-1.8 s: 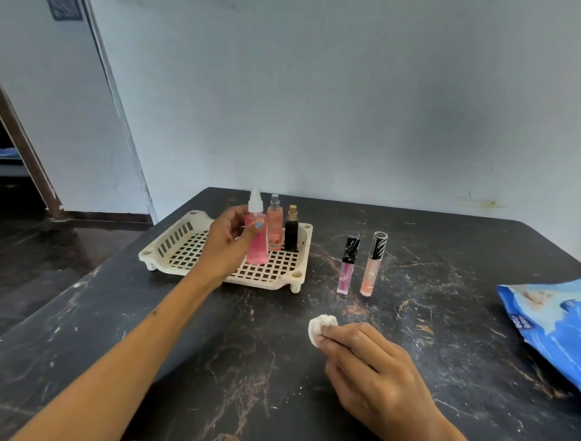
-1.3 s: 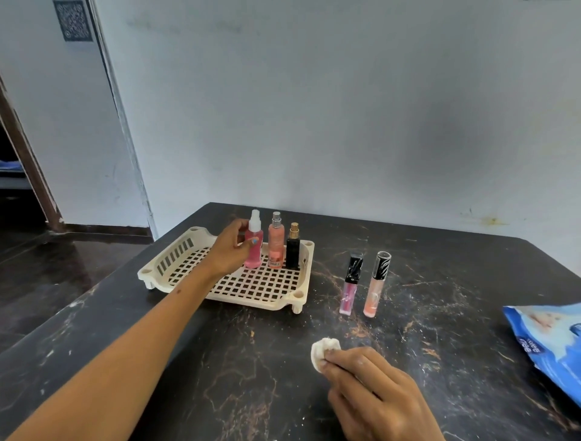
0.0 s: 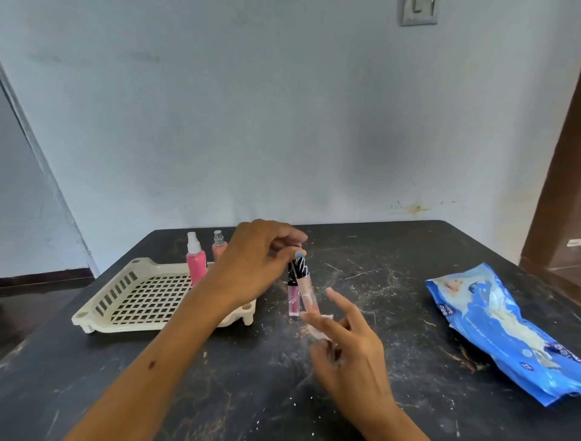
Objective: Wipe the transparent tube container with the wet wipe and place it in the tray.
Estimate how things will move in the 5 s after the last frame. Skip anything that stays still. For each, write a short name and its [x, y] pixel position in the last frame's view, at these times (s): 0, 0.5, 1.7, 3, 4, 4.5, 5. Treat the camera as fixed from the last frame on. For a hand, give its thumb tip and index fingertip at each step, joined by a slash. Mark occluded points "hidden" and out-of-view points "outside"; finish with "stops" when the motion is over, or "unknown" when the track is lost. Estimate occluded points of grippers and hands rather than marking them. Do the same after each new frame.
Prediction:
clear peach lip gloss tube with black cap: [306, 286] [290, 302] [288, 343] [287, 335] [281, 322] [282, 329] [283, 322]
crumpled white wet wipe: [319, 327] [305, 357] [296, 298] [290, 309] [265, 356] [279, 324] [272, 339]
left hand: [302, 247]/[311, 234] [301, 304]/[307, 299] [288, 318]/[302, 303] [286, 320]/[303, 296] [270, 303]/[297, 303] [278, 311]/[293, 312] [278, 310]/[294, 301]
right hand: [312, 341]/[298, 319] [301, 362]/[284, 350] [303, 311]/[297, 293] [299, 314]/[290, 298] [272, 351]/[265, 348] [285, 328]/[279, 322] [283, 341]/[272, 335]

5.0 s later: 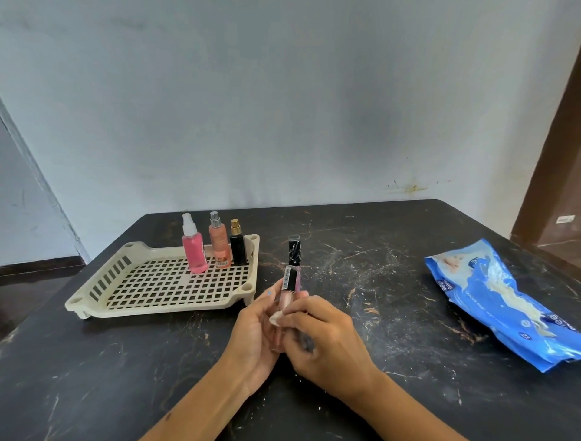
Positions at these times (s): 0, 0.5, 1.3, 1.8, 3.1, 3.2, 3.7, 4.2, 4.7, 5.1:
clear peach lip gloss tube with black cap: [286, 302] [283, 309] [292, 320] [298, 324] [290, 321] [293, 319] [284, 311] [284, 309] [285, 317] [279, 307]
crumpled white wet wipe: [276, 318] [278, 309] [299, 284] [303, 294] [307, 279] [314, 277] [279, 306] [287, 300] [293, 293] [265, 343]
left hand: [281, 290]/[296, 281] [278, 292]/[297, 281] [301, 303]/[314, 288] [312, 322]/[321, 297] [291, 298]/[307, 317] [292, 298]/[310, 319] [235, 272]/[316, 300] [275, 277]/[301, 305] [289, 291]/[301, 306] [282, 282]/[294, 307]
right hand: [287, 320]/[276, 315] [287, 318]/[275, 306] [307, 295]/[298, 281] [318, 295]/[307, 287] [318, 286]/[311, 271] [323, 285]/[316, 267] [288, 316]/[280, 306] [297, 306]/[290, 299] [302, 301]/[297, 291] [276, 346]/[268, 347]

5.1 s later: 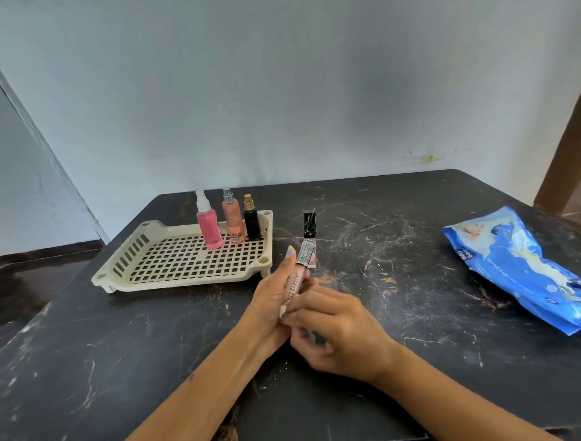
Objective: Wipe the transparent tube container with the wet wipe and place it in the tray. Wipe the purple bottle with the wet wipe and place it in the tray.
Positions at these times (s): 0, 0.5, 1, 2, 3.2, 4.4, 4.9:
clear peach lip gloss tube with black cap: [297, 276] [305, 291] [297, 283] [199, 239] stops
purple lip gloss bottle with black cap: [310, 235] [310, 235] [310, 235] [310, 235] [311, 236] [314, 270] [306, 267]
crumpled white wet wipe: [284, 311] [321, 256] [298, 272] [273, 313] [343, 243] [318, 242] [305, 271]
left hand: [299, 252]/[312, 277] [310, 262]/[328, 268] [286, 247]/[323, 267] [207, 236]/[207, 228] [336, 239]/[324, 223] [315, 252]/[326, 252] [308, 251]/[315, 259]
right hand: [294, 314]/[287, 315] [328, 264]/[322, 255] [308, 282]/[302, 273] [284, 317]/[277, 319] [350, 248]/[350, 235] [328, 252]/[321, 236] [318, 275]/[306, 268]

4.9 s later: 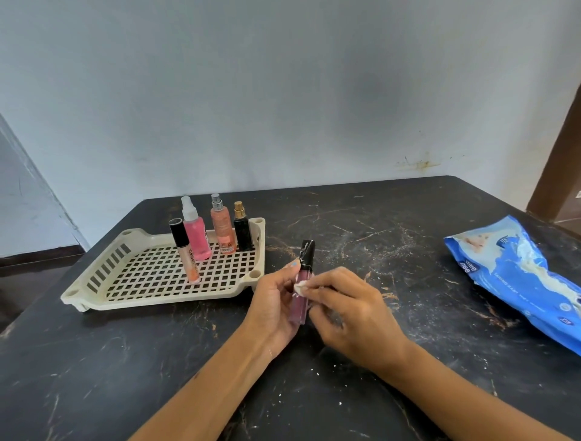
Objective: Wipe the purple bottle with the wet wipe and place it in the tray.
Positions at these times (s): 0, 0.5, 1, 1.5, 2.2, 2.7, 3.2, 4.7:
purple lip gloss bottle with black cap: [302, 283] [305, 282] [305, 281] [305, 279] [315, 289] [316, 278] [316, 280] [315, 283]
crumpled white wet wipe: [300, 288] [309, 268] [304, 276] [295, 319] [312, 274] [308, 282] [319, 259] [319, 277]
left hand: [304, 265]/[312, 275] [307, 267]/[326, 265] [308, 266]/[315, 257] [305, 264]/[316, 256] [322, 274]/[338, 264] [287, 245]/[324, 249] [322, 285]/[334, 246] [319, 269]/[330, 266]
right hand: [315, 293]/[302, 284] [316, 280]/[308, 263] [315, 285]/[305, 274] [306, 318]/[295, 317] [324, 277]/[316, 267] [318, 281]/[313, 275] [329, 265]/[323, 256] [326, 277]/[317, 269]

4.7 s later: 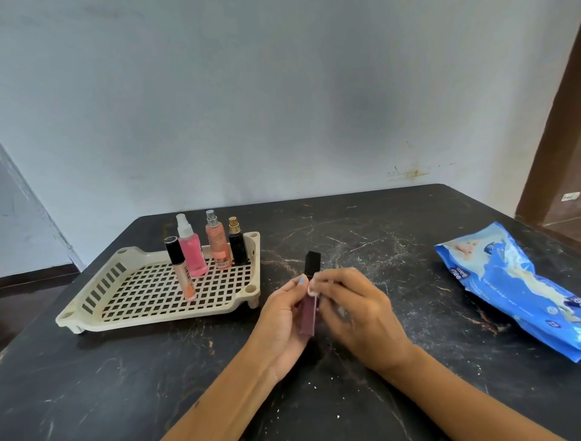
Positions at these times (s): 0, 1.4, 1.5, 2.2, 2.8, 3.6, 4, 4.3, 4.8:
purple lip gloss bottle with black cap: [310, 296] [312, 295] [304, 290] [291, 285] [319, 300] [322, 298] [290, 279] [316, 297] [287, 275]
crumpled white wet wipe: [313, 289] [317, 276] [302, 300] [290, 315] [332, 275] [346, 289] [289, 303] [324, 269] [290, 312]
left hand: [313, 281]/[323, 278] [310, 280]/[327, 270] [304, 279]/[316, 279] [284, 273]/[297, 276] [309, 282]/[327, 270] [317, 285]/[334, 281] [284, 267]/[305, 276] [312, 279]/[328, 281] [281, 256]/[299, 269]
right hand: [320, 289]/[311, 281] [323, 283]/[312, 275] [311, 307]/[298, 300] [293, 317]/[288, 311] [332, 271]/[332, 260] [341, 265]/[335, 267] [296, 314]/[282, 306] [334, 276]/[324, 261] [301, 318]/[284, 313]

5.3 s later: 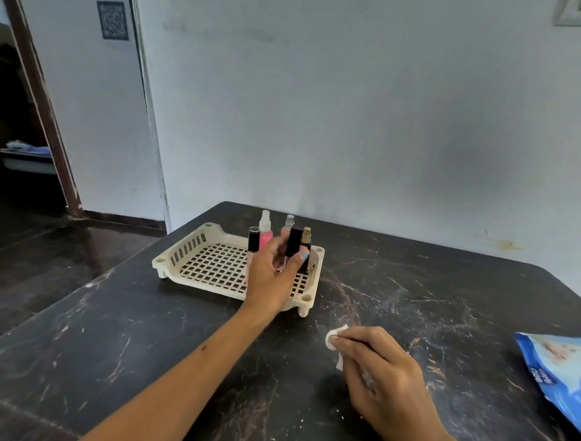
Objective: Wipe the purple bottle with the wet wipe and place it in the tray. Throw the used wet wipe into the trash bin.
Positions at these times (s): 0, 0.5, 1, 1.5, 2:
purple lip gloss bottle with black cap: [290, 255] [284, 263] [285, 268] [285, 268] hidden
crumpled white wet wipe: [335, 341] [337, 340] [340, 336] [479, 405] outside
left hand: [306, 253]/[300, 236] [299, 259]/[296, 238] [308, 254]/[288, 214] [439, 343]/[450, 315] outside
right hand: [344, 344]/[331, 337] [345, 342]/[333, 336] [349, 341]/[337, 331] [506, 418]/[503, 410] unknown

